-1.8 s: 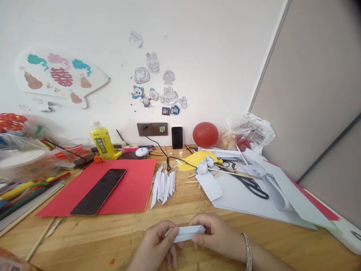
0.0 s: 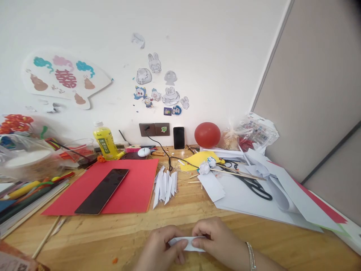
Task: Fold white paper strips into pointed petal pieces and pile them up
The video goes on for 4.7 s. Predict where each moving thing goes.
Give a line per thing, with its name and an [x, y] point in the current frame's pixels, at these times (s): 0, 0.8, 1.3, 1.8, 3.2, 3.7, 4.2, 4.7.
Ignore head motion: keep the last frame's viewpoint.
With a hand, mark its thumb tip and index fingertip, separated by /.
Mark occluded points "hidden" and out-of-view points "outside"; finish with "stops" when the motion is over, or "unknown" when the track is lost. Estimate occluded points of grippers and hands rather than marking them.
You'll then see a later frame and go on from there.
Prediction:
folded white paper petal: [188, 244] [189, 246] [190, 241] [189, 245] [190, 249] [190, 251] [192, 250] [189, 241]
left hand: [187, 241]/[185, 249] [189, 239]/[183, 251] [189, 240]/[186, 247] [191, 240]/[188, 251] [192, 256]/[189, 254] [191, 243]/[186, 257] [189, 242]/[187, 254] [188, 234]/[183, 243]
right hand: [192, 246]/[194, 249] [193, 245]/[194, 248] [194, 241]/[196, 246] [193, 247]/[194, 251] [193, 249]/[195, 260] [194, 252]/[193, 258] [197, 247]/[196, 258] [196, 247]/[188, 241]

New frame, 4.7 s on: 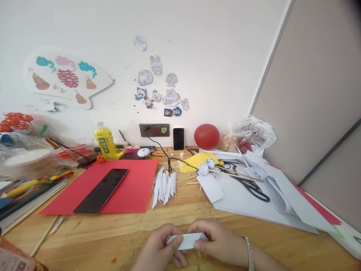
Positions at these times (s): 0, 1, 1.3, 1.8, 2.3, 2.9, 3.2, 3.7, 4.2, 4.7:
folded white paper petal: [188, 241] [186, 239] [186, 243] [188, 244] [189, 252] [189, 250] [189, 252] [191, 263] [190, 263] [190, 256]
left hand: [186, 234]/[181, 243] [187, 242]/[183, 241] [186, 239]/[180, 247] [185, 236]/[180, 258] unknown
right hand: [194, 247]/[187, 241] [192, 238]/[193, 246] [192, 242]/[192, 249] [192, 240]/[194, 249] [189, 248]/[196, 259] [189, 248]/[196, 258] [190, 250]/[197, 259] [187, 262]/[194, 269] [185, 259]/outside [188, 257]/[192, 265]

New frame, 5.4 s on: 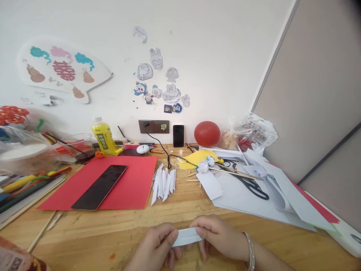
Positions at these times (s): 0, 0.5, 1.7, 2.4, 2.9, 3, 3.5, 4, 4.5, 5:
folded white paper petal: [186, 237] [187, 238] [185, 238] [186, 237] [186, 234] [187, 233] [186, 226] [184, 225] [183, 228] [179, 217]
left hand: [182, 230]/[180, 252] [186, 232]/[181, 246] [186, 234]/[182, 246] [189, 239]/[181, 243] [186, 235]/[169, 241] [185, 233]/[169, 241] [178, 221]/[171, 232] [175, 219]/[168, 230] [179, 229]/[171, 238] [167, 206]/[165, 215]
right hand: [193, 228]/[191, 242] [192, 224]/[189, 238] [190, 232]/[187, 239] [188, 242]/[183, 238] [193, 237]/[187, 235] [194, 234]/[187, 230] [191, 227]/[187, 225] [193, 223]/[197, 227] [192, 229]/[194, 223] [187, 223]/[194, 222]

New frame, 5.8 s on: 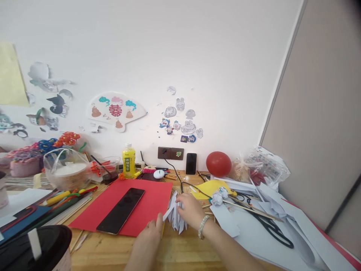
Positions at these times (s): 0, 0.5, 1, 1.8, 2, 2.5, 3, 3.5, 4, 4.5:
folded white paper petal: [169, 212] [167, 217] [164, 225] [164, 225] hidden hidden hidden hidden hidden hidden
white paper strip: [226, 221] [226, 221] [226, 221] [226, 221] [226, 221] [226, 221] [226, 221] [226, 221] [226, 221] [221, 214]
left hand: [150, 231]/[158, 221] [155, 227]/[159, 213] [140, 228]/[152, 209] [141, 229]/[153, 212] [142, 227]/[153, 213] [142, 232]/[156, 214] [162, 239]/[171, 221] [171, 243]/[180, 224] [171, 243]/[180, 228] [173, 254]/[188, 237]
right hand: [179, 207]/[175, 207] [172, 203]/[163, 200] [163, 209]/[165, 207] [169, 209]/[169, 205] [164, 217]/[163, 212] [171, 205]/[175, 200] [180, 201]/[181, 198] [189, 212]/[187, 206] [193, 212]/[191, 206] [225, 230]/[218, 225]

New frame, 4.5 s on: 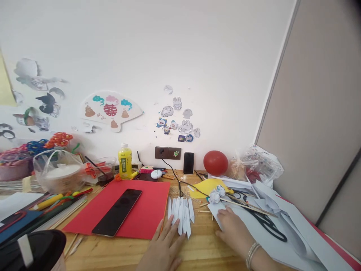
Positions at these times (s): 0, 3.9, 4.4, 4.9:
white paper strip: [218, 212] [195, 265] [196, 264] [201, 268]
right hand: [222, 227]/[216, 223] [210, 265]/[207, 270] [210, 264]/[206, 269] outside/[209, 270]

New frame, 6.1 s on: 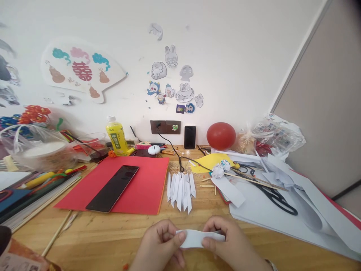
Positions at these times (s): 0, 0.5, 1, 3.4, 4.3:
white paper strip: [197, 239] [198, 235] [198, 235] [196, 247] [199, 229]
right hand: [202, 243]/[203, 239] [205, 234]/[206, 230] [208, 230]/[207, 223] [191, 247]/[207, 265] [204, 225]/[206, 243]

